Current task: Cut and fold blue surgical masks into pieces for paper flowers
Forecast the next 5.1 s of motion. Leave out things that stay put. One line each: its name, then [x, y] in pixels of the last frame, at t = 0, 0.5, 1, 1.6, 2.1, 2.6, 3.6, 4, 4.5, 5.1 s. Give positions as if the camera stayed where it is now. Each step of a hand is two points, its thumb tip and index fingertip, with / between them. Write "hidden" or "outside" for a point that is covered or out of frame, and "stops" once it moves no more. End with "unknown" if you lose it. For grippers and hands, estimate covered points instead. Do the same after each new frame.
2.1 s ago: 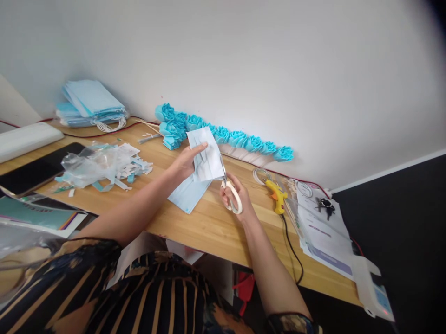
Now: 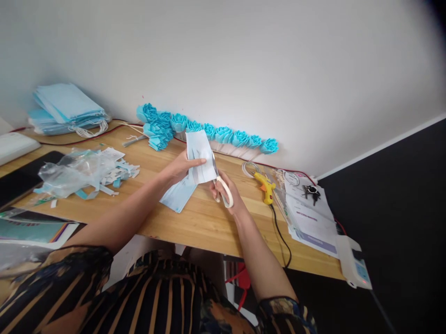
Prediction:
left hand: [208, 160]/[206, 152] [208, 160]/[205, 151] [207, 160]/[204, 150] [206, 160]/[204, 150] [206, 157]/[203, 149] [205, 157]/[199, 145] [208, 162]/[202, 147] stops
right hand: [215, 180]/[211, 167] [213, 181]/[210, 168] [213, 181]/[211, 168] [210, 183]/[212, 168] [209, 183]/[211, 167] [211, 182]/[209, 168] [211, 181]/[218, 163] stops

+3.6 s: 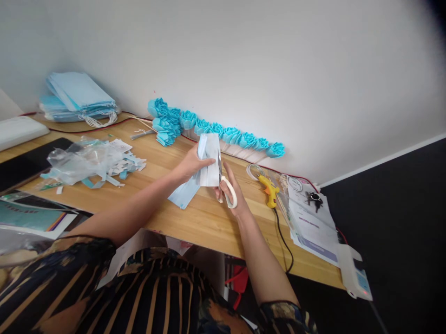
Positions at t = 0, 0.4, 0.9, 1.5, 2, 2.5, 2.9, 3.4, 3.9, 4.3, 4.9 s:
light blue surgical mask: [209, 160] [209, 160] [210, 159] [210, 159] [206, 159] [209, 165] [210, 165] [210, 165] [209, 165] [209, 166] [210, 170]
left hand: [217, 160]/[210, 145] [218, 160]/[211, 146] [218, 160]/[212, 148] [217, 160]/[212, 147] [214, 153]/[208, 143] [218, 160]/[212, 141] [218, 161]/[213, 141] [218, 161]/[213, 141] [218, 160]/[213, 141] [218, 159]/[214, 144] [218, 159]/[214, 159]

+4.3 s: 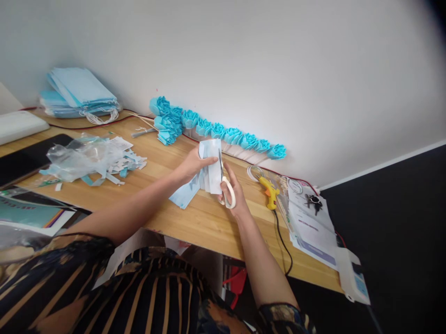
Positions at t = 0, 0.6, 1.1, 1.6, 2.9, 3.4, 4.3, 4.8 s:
left hand: [220, 159]/[215, 144] [220, 160]/[215, 159] [219, 157]/[218, 158] [219, 156]/[218, 158] [219, 156]/[217, 158] [221, 161]/[218, 161] stops

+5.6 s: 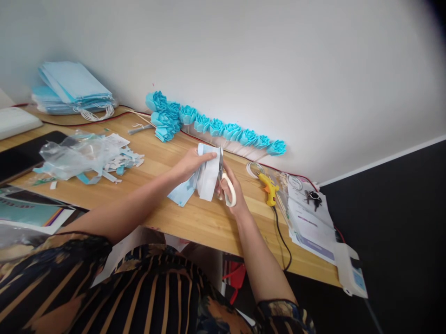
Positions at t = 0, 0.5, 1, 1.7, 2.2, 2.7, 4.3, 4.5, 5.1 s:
light blue surgical mask: [208, 172] [209, 175] [209, 174] [211, 158] [207, 160] [195, 140] [220, 161] [218, 157] [212, 155]
white-handled scissors: [224, 179] [226, 178] [226, 178] [234, 175] [235, 175] [237, 181] hidden [244, 175] [238, 177]
left hand: [218, 155]/[216, 157] [220, 160]/[217, 163] [220, 159]/[218, 162] [214, 151]/[211, 156] [207, 143]/[210, 154] [189, 127]/[200, 133] [227, 172]/[230, 171] [218, 158]/[222, 160] [223, 164]/[224, 162]
right hand: [219, 177]/[220, 160] [222, 178]/[221, 159] [222, 176]/[223, 159] [235, 170]/[230, 162] [237, 170]/[231, 160] [237, 184]/[227, 167] unknown

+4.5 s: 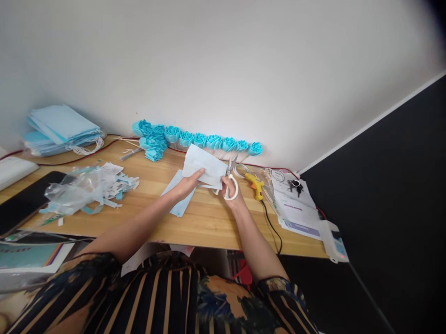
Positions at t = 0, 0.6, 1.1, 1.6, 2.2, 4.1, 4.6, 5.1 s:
light blue surgical mask: [205, 168] [199, 167] [198, 168] [195, 165] [191, 161] [180, 157] [182, 158] [184, 159]
white-handled scissors: [230, 179] [225, 181] [221, 182] [223, 181] [226, 180] [211, 189] [214, 183] [214, 182]
left hand: [205, 169]/[209, 170] [209, 174]/[211, 171] [211, 176]/[210, 179] [208, 174]/[205, 176] [204, 169]/[199, 178] [196, 160]/[192, 171] unknown
right hand: [221, 176]/[221, 175] [217, 181]/[219, 177] [214, 182]/[214, 179] [214, 182]/[216, 177] [217, 181]/[219, 173] [208, 187]/[198, 183] [208, 179]/[202, 176] [209, 179]/[202, 174]

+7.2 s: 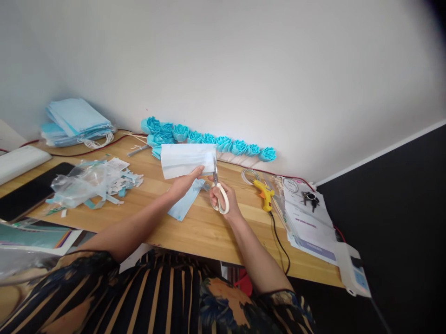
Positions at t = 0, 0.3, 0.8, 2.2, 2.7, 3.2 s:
right hand: [211, 185]/[208, 178] [213, 186]/[207, 181] [213, 186]/[205, 180] [219, 182]/[215, 191] stops

